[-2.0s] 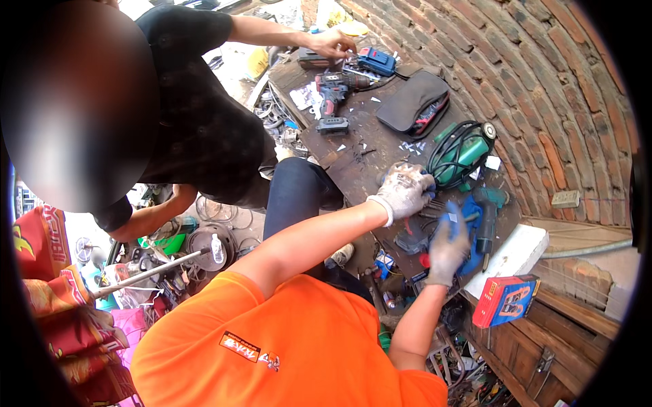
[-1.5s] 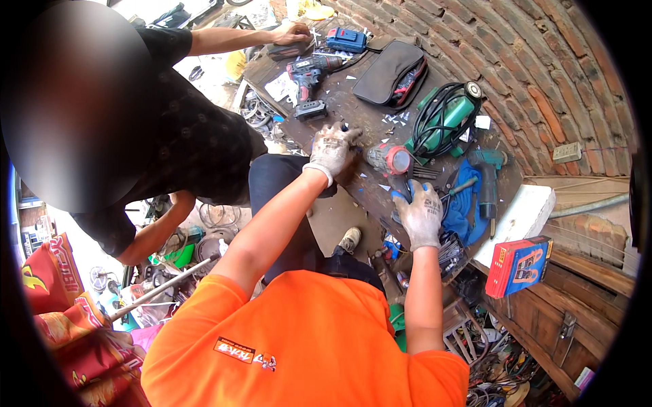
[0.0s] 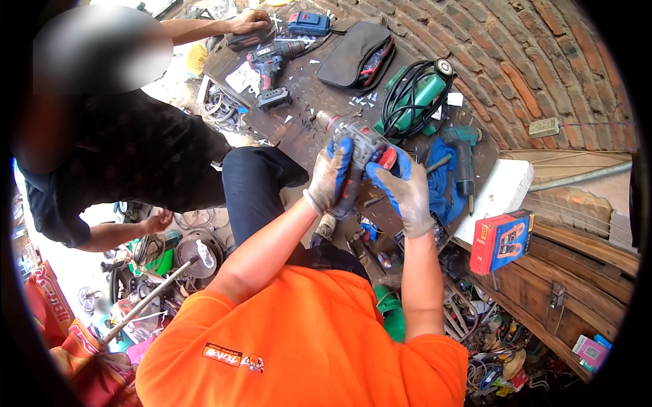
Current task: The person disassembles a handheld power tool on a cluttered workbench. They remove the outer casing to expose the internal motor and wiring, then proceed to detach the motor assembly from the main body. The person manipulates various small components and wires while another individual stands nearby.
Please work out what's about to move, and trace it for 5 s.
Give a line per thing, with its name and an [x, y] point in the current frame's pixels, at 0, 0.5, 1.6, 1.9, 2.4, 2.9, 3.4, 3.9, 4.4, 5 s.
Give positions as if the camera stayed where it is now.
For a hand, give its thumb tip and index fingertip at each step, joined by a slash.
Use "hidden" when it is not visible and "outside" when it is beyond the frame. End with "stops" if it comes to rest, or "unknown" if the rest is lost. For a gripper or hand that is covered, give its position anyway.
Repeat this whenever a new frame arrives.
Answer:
grey and red cordless drill: [354, 155] [345, 170] [308, 181] [313, 189] [342, 181] [353, 171] stops
round red end cap: [387, 159] [382, 166] [356, 144] [351, 127] stops
thin metal screwdriver: hidden hidden [415, 169] [415, 169] [415, 169] [417, 157] [396, 159] [362, 164] [349, 154] hidden
left hand: [342, 141]/[358, 134] [318, 132]/[366, 141] [310, 156]/[336, 170] [315, 168]/[341, 184] [325, 153]/[350, 172] [354, 176]/[351, 180] [360, 175]/[351, 180] [360, 172]/[354, 175] [359, 172]/[355, 179] [361, 169]/[355, 172]
right hand: [372, 170]/[375, 147] [379, 178]/[374, 151] [360, 144]/[353, 146] [360, 163]/[361, 158] [363, 167]/[370, 161] [420, 161]/[428, 156] [423, 161]/[430, 155] [381, 148]/[386, 130] [358, 149]/[359, 133] [351, 151]/[362, 143]

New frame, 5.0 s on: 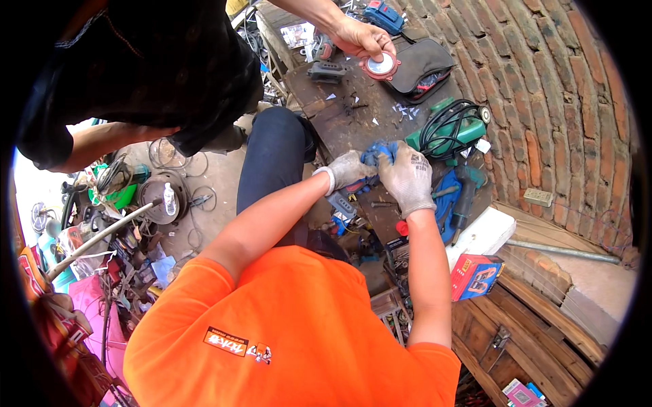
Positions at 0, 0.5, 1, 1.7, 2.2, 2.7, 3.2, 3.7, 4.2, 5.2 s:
thin metal screwdriver: hidden hidden hidden [381, 149] [380, 152] [380, 156] [380, 159] [376, 146] [379, 142] [391, 133]
left hand: [377, 172]/[367, 172] [380, 177]/[371, 172] [379, 175]/[369, 172] [372, 174]/[368, 172] [369, 175]/[366, 170] [368, 174]/[362, 169] [374, 175]/[363, 159] [368, 157]/[371, 141] [368, 155]/[370, 145] [360, 141]/[363, 127]
right hand: [382, 154]/[393, 151] [392, 157]/[399, 158] [389, 154]/[389, 125] [398, 140]/[388, 130] [381, 145]/[388, 129] [377, 143]/[372, 135] [404, 142]/[386, 139] [404, 128]/[391, 126] [399, 129]/[387, 134] [410, 118]/[395, 123]

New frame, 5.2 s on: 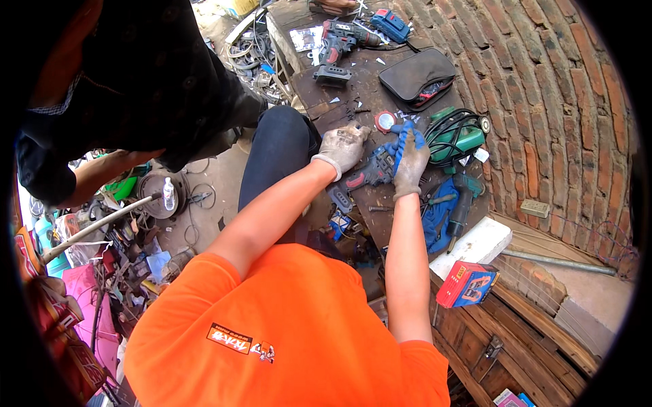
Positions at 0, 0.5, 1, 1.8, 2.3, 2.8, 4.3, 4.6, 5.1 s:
left hand: [362, 145]/[365, 131] [373, 186]/[370, 150] [367, 192]/[369, 151] [372, 192]/[369, 150] [373, 192]/[369, 150] [372, 187]/[367, 147] [364, 192]/[365, 151] stops
right hand: [411, 124]/[396, 128] [396, 138]/[398, 130] [385, 148]/[393, 136] [397, 145]/[404, 154] [402, 152]/[405, 147] [402, 146]/[404, 148] [408, 146]/[401, 131] [399, 135]/[388, 130] [400, 141]/[396, 126]

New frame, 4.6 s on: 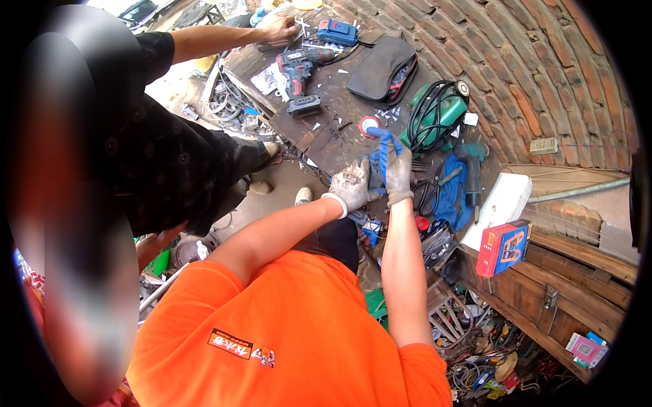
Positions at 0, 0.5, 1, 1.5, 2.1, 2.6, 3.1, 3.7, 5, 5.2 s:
grey and red cordless drill: [375, 180] [373, 182] [372, 180] [372, 180] [372, 180] [377, 175] [377, 171] [379, 170] [374, 170] [376, 164]
left hand: [375, 196]/[364, 161] [375, 193]/[364, 161] [368, 156]/[373, 142] [365, 155]/[372, 144] [353, 143]/[356, 131] [333, 221]/[343, 188] [343, 207]/[345, 182] [345, 209]/[347, 183] [323, 194]/[330, 177] [365, 187]/[351, 164]
right hand: [384, 135]/[374, 133] [387, 140]/[380, 127] [393, 130]/[382, 123] [393, 128]/[381, 129] [429, 178]/[438, 172] [348, 220]/[356, 203] [350, 207]/[355, 176] [349, 210]/[353, 179] [373, 200]/[396, 174] [392, 185]/[408, 157]

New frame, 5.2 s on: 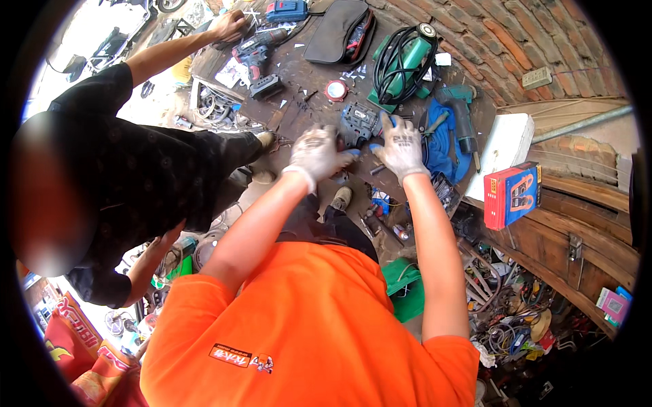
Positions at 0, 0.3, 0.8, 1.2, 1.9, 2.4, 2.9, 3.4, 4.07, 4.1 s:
grey and red cordless drill: [354, 127] [354, 125] [353, 125] [353, 126] [359, 126] [357, 127] [352, 125] [346, 131] [354, 140] [355, 140]
left hand: [345, 152]/[328, 132] [349, 152]/[334, 133] [347, 149]/[333, 133] [349, 151]/[331, 131] [361, 140]/[370, 108] [359, 142]/[368, 108] [353, 151]/[344, 98] [351, 160]/[337, 104] [352, 164]/[335, 112] [352, 164]/[335, 112]
right hand: [377, 146]/[388, 114] [374, 138]/[381, 115] [374, 137]/[380, 117] [372, 137]/[377, 117] [370, 135]/[371, 122] [371, 133]/[371, 121] [365, 143]/[371, 120] [360, 155]/[372, 128] [367, 164]/[378, 134] [368, 164]/[378, 134]

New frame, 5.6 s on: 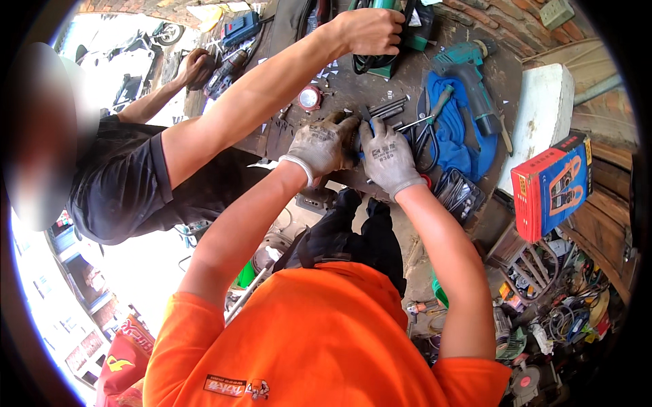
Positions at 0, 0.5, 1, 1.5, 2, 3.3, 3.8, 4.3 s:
grey and red cordless drill: [354, 146] [353, 143] [331, 141] [316, 152] [316, 155] [335, 135] stops
left hand: [350, 160]/[356, 118] [355, 160]/[354, 119] [344, 163]/[307, 121] [327, 175]/[294, 133] [325, 176]/[292, 136] [349, 150]/[317, 113] [354, 149]/[323, 109] [350, 151]/[327, 107]
right hand: [370, 146]/[367, 124] [370, 146]/[368, 124] [354, 165]/[363, 135] [342, 179]/[347, 146] [340, 191]/[351, 146] [442, 117]/[454, 105] [408, 103]/[424, 88] [417, 101]/[421, 98]

